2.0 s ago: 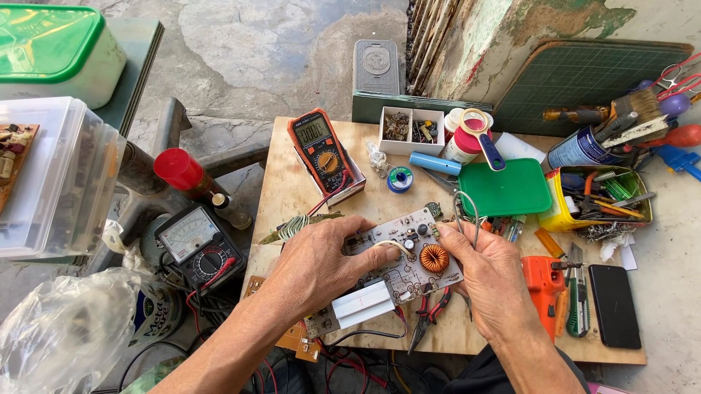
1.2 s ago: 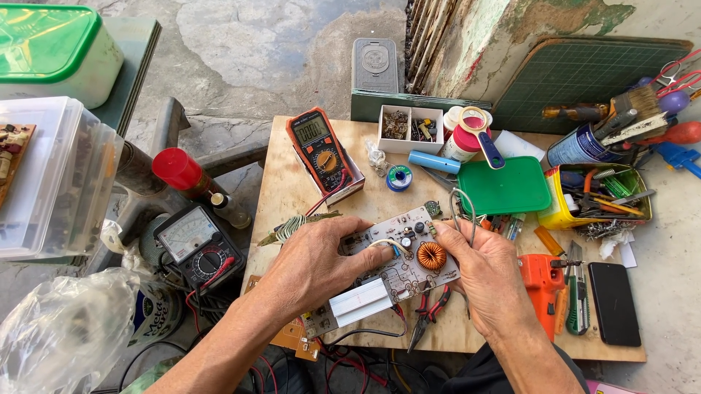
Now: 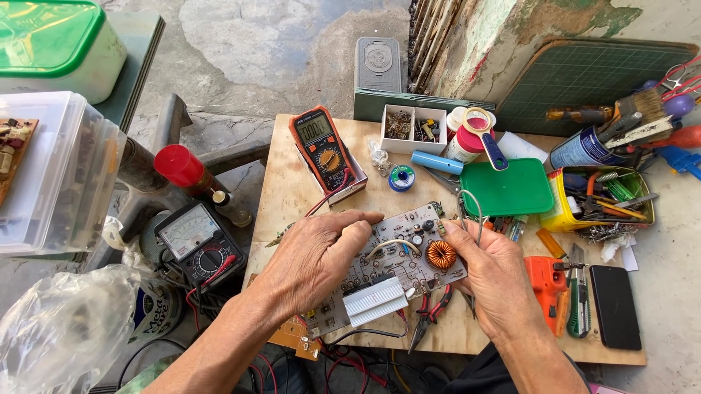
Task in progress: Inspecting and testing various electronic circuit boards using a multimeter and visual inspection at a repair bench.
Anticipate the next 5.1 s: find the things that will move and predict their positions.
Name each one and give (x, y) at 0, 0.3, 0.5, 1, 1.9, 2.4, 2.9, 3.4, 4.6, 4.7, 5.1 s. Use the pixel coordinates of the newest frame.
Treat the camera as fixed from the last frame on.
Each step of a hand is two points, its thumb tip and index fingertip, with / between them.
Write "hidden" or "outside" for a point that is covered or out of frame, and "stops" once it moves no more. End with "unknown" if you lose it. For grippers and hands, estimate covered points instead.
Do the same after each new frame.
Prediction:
circuit board with heatsink, copper coil and ribbon-attached panel: (383, 267) (387, 268) (385, 269) (379, 268) (390, 252) (399, 222) (399, 218) (392, 218) (386, 221) stops
left hand: (361, 226)/(384, 223) (363, 218)/(385, 226) (360, 219)/(383, 228) (355, 217)/(379, 228) (354, 185)/(361, 194) (319, 203)/(329, 226) (343, 211)/(343, 215) (339, 219)/(337, 211) (328, 222)/(328, 216) stops
right hand: (445, 224)/(437, 228) (445, 224)/(440, 230) (442, 226)/(439, 235) (438, 225)/(434, 230) (449, 218)/(443, 225) (468, 210)/(463, 213) (474, 210)/(468, 211) (468, 209)/(462, 209) (461, 212)/(455, 211) stops

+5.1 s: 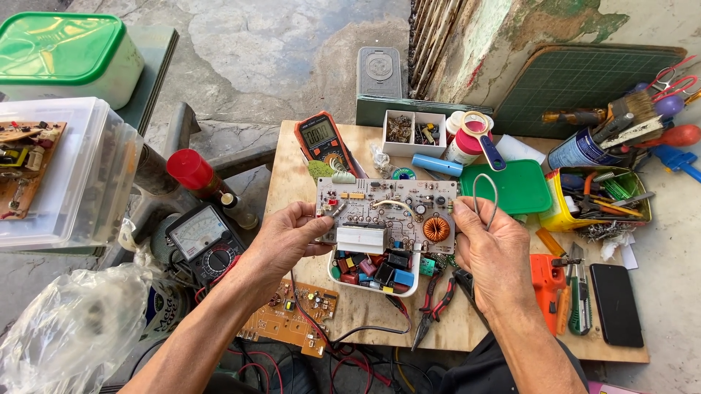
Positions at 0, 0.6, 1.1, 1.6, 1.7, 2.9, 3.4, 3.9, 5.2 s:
circuit board with heatsink, copper coil and ribbon-attached panel: (386, 216) (386, 217) (386, 219) (381, 211) (384, 211) (380, 207) (389, 211) (386, 230) (384, 238)
left hand: (333, 218)/(333, 212) (335, 218)/(334, 215) (334, 222)/(331, 221) (330, 213)/(329, 204) (333, 212)/(333, 203) (322, 195)/(323, 178) (358, 194)/(344, 208) (347, 213)/(331, 231) (349, 215)/(332, 225)
right hand: (457, 205)/(451, 204) (455, 205)/(451, 204) (453, 210)/(448, 210) (409, 229)/(441, 202) (405, 229)/(451, 200) (426, 248)/(440, 192) (445, 208)/(452, 249) (436, 216)/(455, 255) (430, 223)/(445, 267)

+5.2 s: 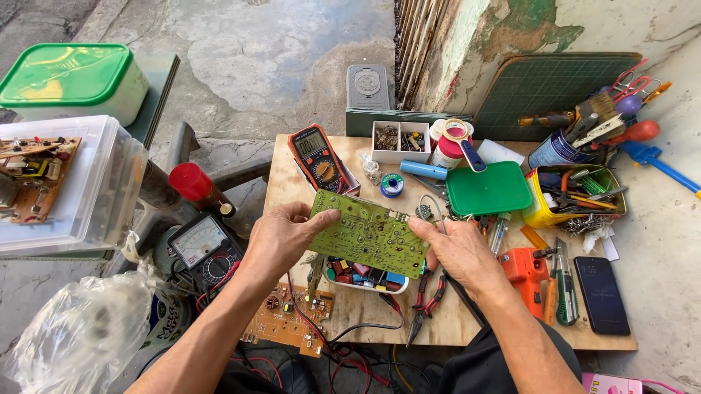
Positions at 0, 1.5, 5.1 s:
circuit board with heatsink, copper coil and ribbon-attached panel: (369, 233) (338, 239) (279, 248)
left hand: (336, 213)/(322, 225) (314, 214)/(302, 226) (238, 237)/(237, 245)
right hand: (410, 217)/(427, 257) (419, 275)/(409, 262) unknown

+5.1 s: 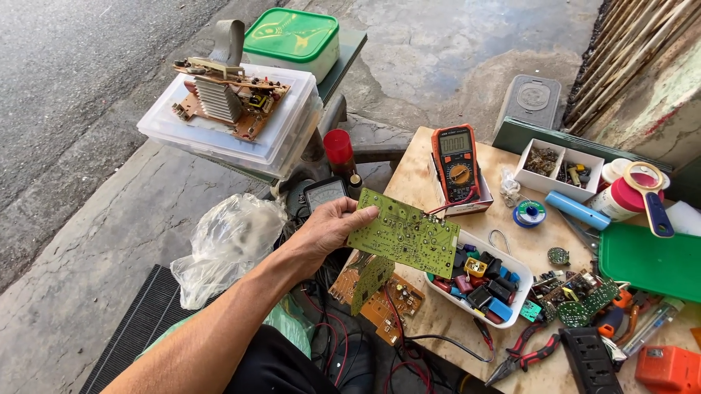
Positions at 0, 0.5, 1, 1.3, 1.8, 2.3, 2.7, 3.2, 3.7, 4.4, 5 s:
circuit board with heatsink, copper coil and ribbon-attached panel: (404, 232) (403, 235) (404, 243) (403, 248) (393, 256) (397, 263) (399, 261) (401, 260) (396, 249) (403, 215) (406, 235)
left hand: (375, 208)/(368, 215) (374, 211)/(369, 216) (370, 216)/(364, 223) (368, 219)/(362, 228) (357, 223)/(351, 233) (367, 235)/(363, 230) (389, 240)/(362, 223) (398, 239)/(362, 213) (400, 237)/(350, 192) (394, 233)/(353, 189) (403, 228)/(360, 183)

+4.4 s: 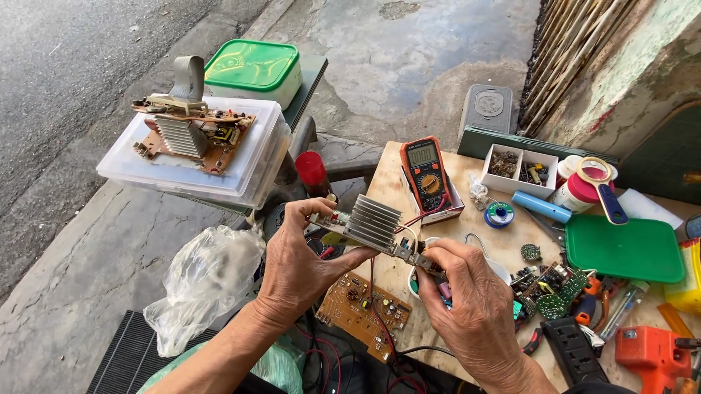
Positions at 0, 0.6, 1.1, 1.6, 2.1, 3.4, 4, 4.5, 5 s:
circuit board with heatsink, copper coil and ribbon-attached panel: (378, 234) (384, 253) (393, 267) (399, 268) (400, 272) (388, 276) (416, 301) (440, 318) (431, 320)
left hand: (371, 253)/(326, 214) (379, 246)/(333, 206) (389, 255)/(343, 207) (397, 258)/(343, 203) (397, 260)/(347, 209) (382, 285)/(319, 265) (396, 322)/(403, 317) (431, 348)/(434, 316) (414, 333)/(426, 322)
right hand: (422, 265)/(427, 250) (422, 267)/(434, 241) (432, 260)/(438, 246) (439, 266)/(447, 247) (440, 269)/(446, 249) (423, 298)/(449, 290) (449, 358)/(443, 347) (472, 361)/(466, 361) (464, 380)/(461, 360)

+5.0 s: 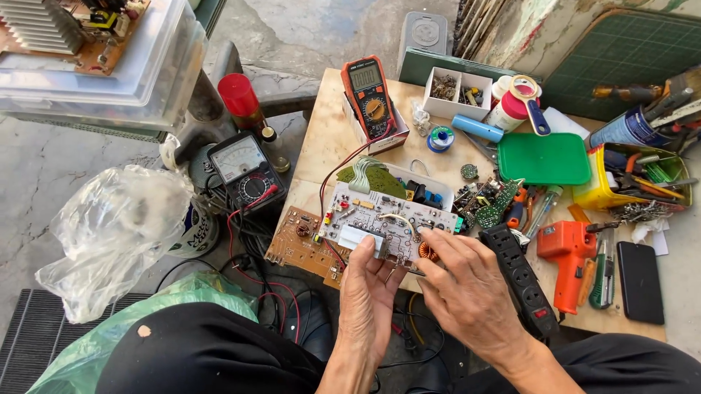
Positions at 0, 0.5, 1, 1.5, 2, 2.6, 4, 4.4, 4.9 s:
circuit board with heatsink, copper coil and ribbon-attached panel: (386, 227) (395, 231) (386, 231) (326, 160) (330, 212) (333, 235) (343, 237) stops
left hand: (369, 242)/(380, 232) (379, 245)/(386, 240) (367, 249)/(371, 237) (288, 178)/(292, 166) (308, 218)/(307, 215) (311, 236)/(313, 242) (324, 237)/(324, 241) stops
right hand: (421, 277)/(418, 257) (438, 244)/(430, 225) (423, 249)/(416, 232) (457, 219)/(450, 217) (433, 200)/(428, 188) (431, 202)/(430, 199) (415, 199)/(414, 193) (406, 217)/(397, 212) (393, 224)/(399, 220)

